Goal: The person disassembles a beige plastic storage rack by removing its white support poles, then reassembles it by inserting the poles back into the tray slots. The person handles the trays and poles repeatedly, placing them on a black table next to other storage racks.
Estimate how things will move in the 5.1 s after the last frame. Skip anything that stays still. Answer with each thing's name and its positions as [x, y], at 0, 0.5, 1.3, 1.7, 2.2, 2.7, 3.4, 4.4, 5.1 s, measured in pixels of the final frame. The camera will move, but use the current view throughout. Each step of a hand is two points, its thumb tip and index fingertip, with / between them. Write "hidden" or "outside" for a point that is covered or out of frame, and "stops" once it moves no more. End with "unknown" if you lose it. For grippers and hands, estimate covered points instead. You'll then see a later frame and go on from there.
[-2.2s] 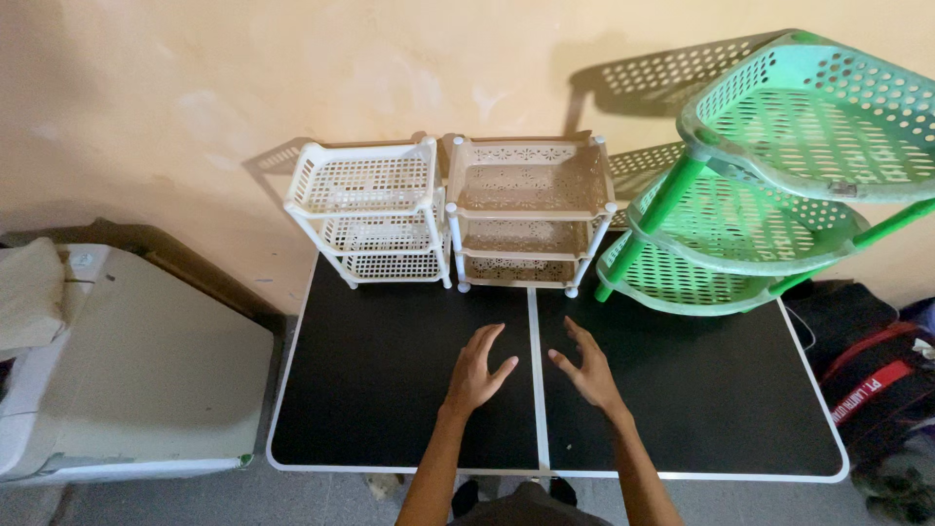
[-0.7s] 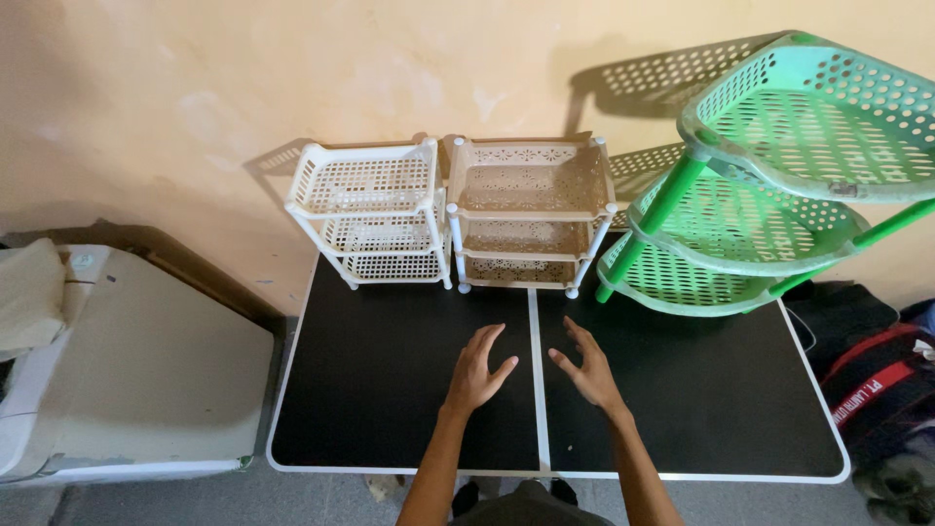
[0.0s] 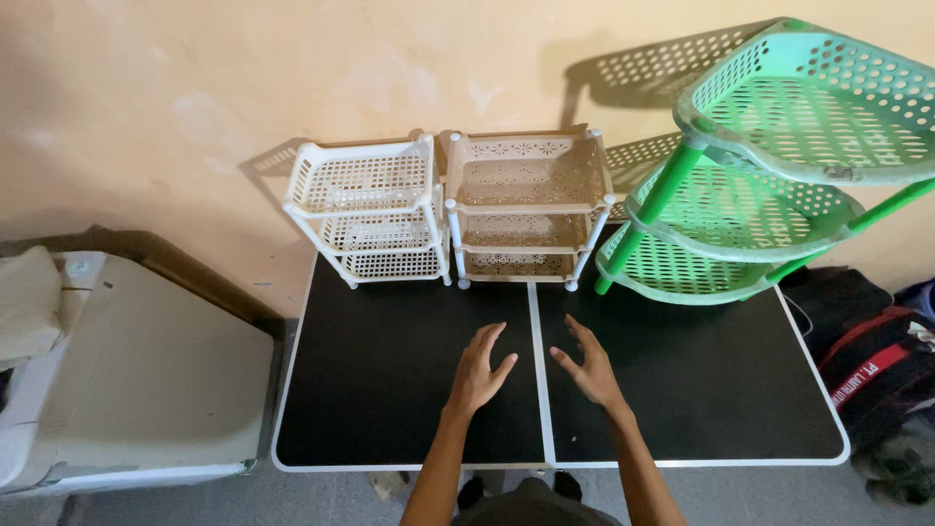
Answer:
beige plastic rack with white poles: [522, 228] [522, 228] [530, 225] [531, 219] [529, 229] [533, 276] [557, 326] [480, 358] [467, 357]
beige perforated tray with white corner caps: [527, 172] [527, 172] [535, 175] [537, 169] [533, 179] [539, 238] [562, 306] [590, 316] [564, 344]
left hand: [515, 357]/[502, 322] [492, 342]/[479, 314] [489, 172]/[471, 141] [469, 169]/[454, 139] [458, 195]/[451, 150] [450, 236]/[428, 203] [483, 301]/[464, 263] [544, 290]/[545, 265] [541, 319]/[533, 299]
right hand: [552, 352]/[569, 315] [549, 340]/[573, 306] [598, 173]/[608, 143] [600, 174]/[617, 133] [609, 185]/[616, 146] [630, 246]/[647, 197] [654, 308]/[673, 260] [550, 291]/[560, 267] [558, 325]/[552, 297]

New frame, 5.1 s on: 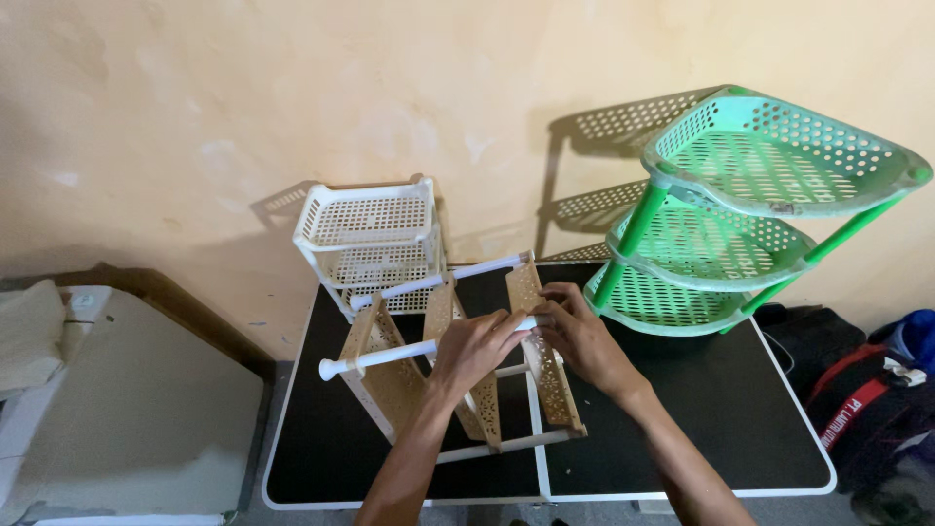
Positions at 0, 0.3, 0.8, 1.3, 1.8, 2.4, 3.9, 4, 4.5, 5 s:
beige plastic rack with white poles: [457, 373] [456, 373] [453, 384] [459, 396] [467, 382] [450, 359] [455, 392] [451, 400] [438, 397] [460, 399]
beige perforated tray with white corner caps: [545, 354] [547, 355] [548, 373] [554, 386] [563, 365] [555, 348] [568, 370] [565, 376] [555, 377] [568, 376]
left hand: [525, 336]/[518, 317] [528, 337]/[517, 319] [527, 343]/[518, 327] [523, 344]/[516, 326] [530, 355]/[523, 333] [542, 389]/[546, 370] [539, 335]/[532, 316] [540, 337]/[531, 317] [542, 340]/[522, 325] [541, 359]/[533, 336]
right hand: [539, 336]/[534, 311] [537, 341]/[530, 316] [535, 344]/[529, 326] [541, 342]/[528, 322] [568, 313]/[555, 293] [534, 281]/[531, 276] [546, 332]/[543, 312] [548, 337]/[546, 314] [551, 331]/[553, 319] [566, 335]/[558, 325]

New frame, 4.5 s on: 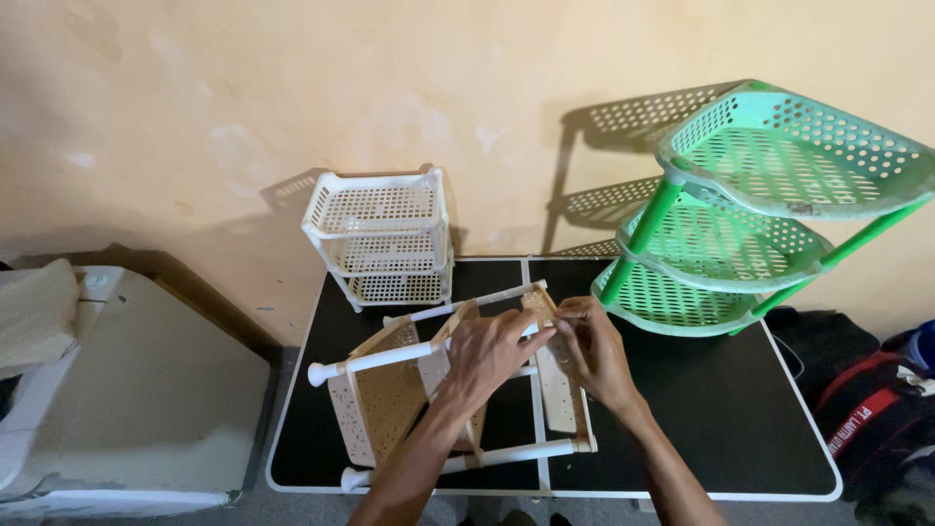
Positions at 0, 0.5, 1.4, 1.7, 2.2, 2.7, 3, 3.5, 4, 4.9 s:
beige plastic rack with white poles: [443, 389] [465, 392] [469, 395] [484, 374] [472, 373] [455, 377] [456, 378] [460, 382] [485, 395] [473, 359]
beige perforated tray with white corner caps: [561, 373] [574, 372] [573, 396] [579, 369] [580, 364] [563, 366] [566, 365] [568, 371] [595, 379] [584, 354]
left hand: [548, 335]/[529, 319] [547, 354]/[540, 331] [561, 450]/[566, 443] [574, 451]/[568, 432] [533, 304]/[525, 278] [535, 315]/[531, 288] [538, 312]/[527, 295] [539, 313]/[527, 303] [538, 309]/[535, 290] [543, 329]/[530, 314]
right hand: [558, 326]/[560, 314] [573, 331]/[565, 321] [555, 293]/[552, 296] [547, 270]/[552, 261] [530, 311]/[539, 285] [541, 311]/[543, 293] [543, 310]/[546, 294] [543, 310]/[547, 295] [546, 301]/[548, 284] [567, 311]/[571, 300]

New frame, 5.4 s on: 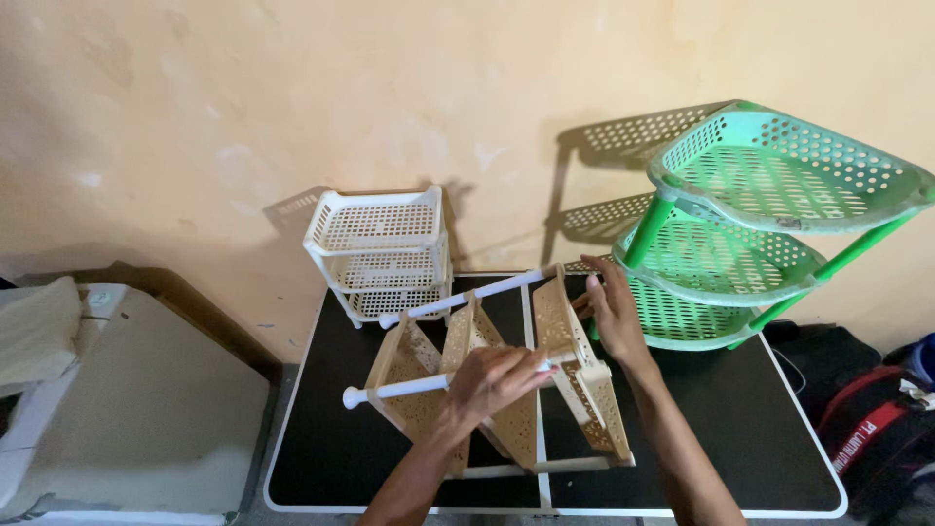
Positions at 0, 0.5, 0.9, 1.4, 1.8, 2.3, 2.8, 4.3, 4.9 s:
beige plastic rack with white poles: [470, 380] [462, 378] [468, 372] [461, 377] [451, 382] [449, 385] [449, 383] [472, 371] [455, 387]
beige perforated tray with white corner caps: [581, 365] [569, 367] [579, 359] [576, 369] [582, 376] [594, 380] [577, 383] [594, 382] [578, 382]
left hand: [553, 372]/[552, 347] [563, 411]/[561, 393] [563, 372]/[553, 358] [542, 325]/[537, 309] [529, 332]/[523, 316] [530, 337]/[522, 325] [535, 340]/[527, 324] [547, 316]/[537, 286] [537, 310]/[536, 285]
right hand: [586, 281]/[580, 265] [545, 300]/[546, 293] [555, 300]/[552, 288] [552, 322]/[551, 305] [556, 329]/[545, 311] [563, 329]/[553, 313] [549, 340]/[545, 315] [556, 297]/[554, 279] [552, 309]/[558, 290]

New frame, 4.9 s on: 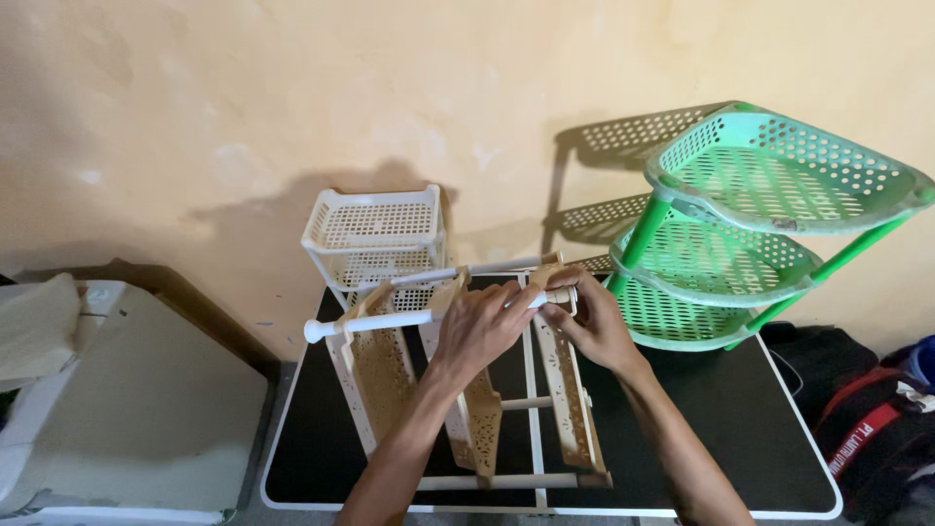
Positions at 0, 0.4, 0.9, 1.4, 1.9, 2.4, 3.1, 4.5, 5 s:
beige plastic rack with white poles: [446, 383] [424, 386] [442, 382] [462, 349] [455, 361] [456, 372] stops
beige perforated tray with white corner caps: [571, 380] [563, 375] [591, 364] [590, 332] [581, 315] [557, 306] [488, 303] [530, 310] [539, 302]
left hand: [531, 309]/[531, 284] [511, 317]/[506, 290] [462, 307]/[456, 290] [379, 315]/[376, 312] [375, 336]/[375, 339] [382, 337]/[381, 332] [386, 298]/[411, 284] [407, 318]/[427, 302] [442, 332]/[432, 297]
right hand: [546, 307]/[552, 289] [549, 303]/[553, 290] [553, 319]/[556, 300] [551, 327]/[548, 306] [510, 350]/[512, 330] [472, 380]/[459, 375] [577, 260]/[587, 228] [640, 334]/[630, 306] [636, 326]/[642, 291]

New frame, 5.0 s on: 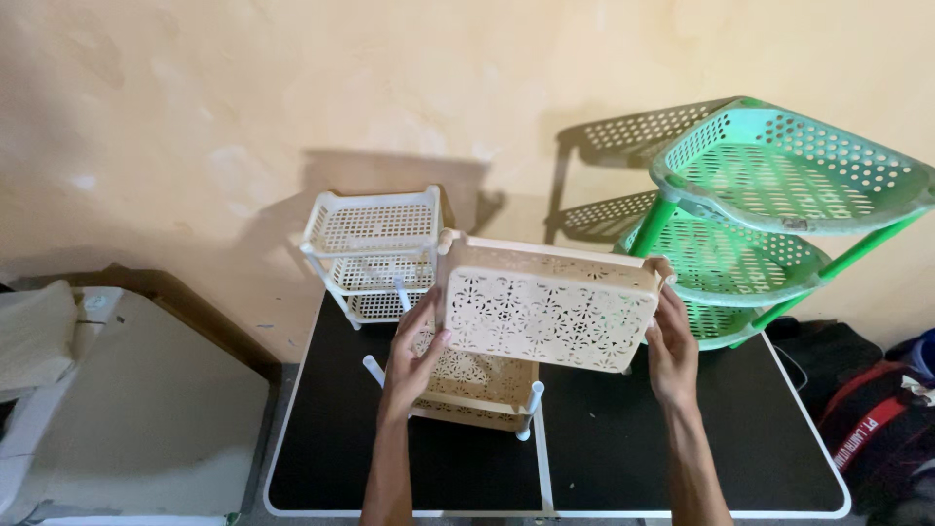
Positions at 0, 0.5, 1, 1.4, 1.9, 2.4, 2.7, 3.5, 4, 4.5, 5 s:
beige plastic rack with white poles: [470, 380] [470, 380] [470, 380] [470, 380] [470, 380] [470, 380] [470, 380] [470, 380] [470, 380] [470, 380] [455, 366]
beige perforated tray with white corner caps: [548, 304] [528, 316] [545, 316] [710, 349] [790, 409] [777, 445] [766, 442] [764, 450] stops
left hand: [449, 335]/[439, 300] [412, 327]/[426, 315] [440, 314]/[447, 297] [608, 304]/[609, 289] [688, 370]/[686, 360] [712, 454]/[697, 443] [698, 453]/[688, 443] [745, 414]/[738, 404] [614, 320]/[614, 305] [374, 361]/[347, 341] [379, 377]/[374, 361]
right hand: [646, 325]/[652, 290] [653, 326]/[627, 298] [648, 346]/[646, 318] [816, 430]/[815, 410] [906, 487]/[899, 478] [871, 453]/[872, 453] [848, 442]/[848, 439] [838, 421]/[836, 410] [708, 329]/[702, 318] [528, 345]/[520, 312] [523, 381]/[518, 380]

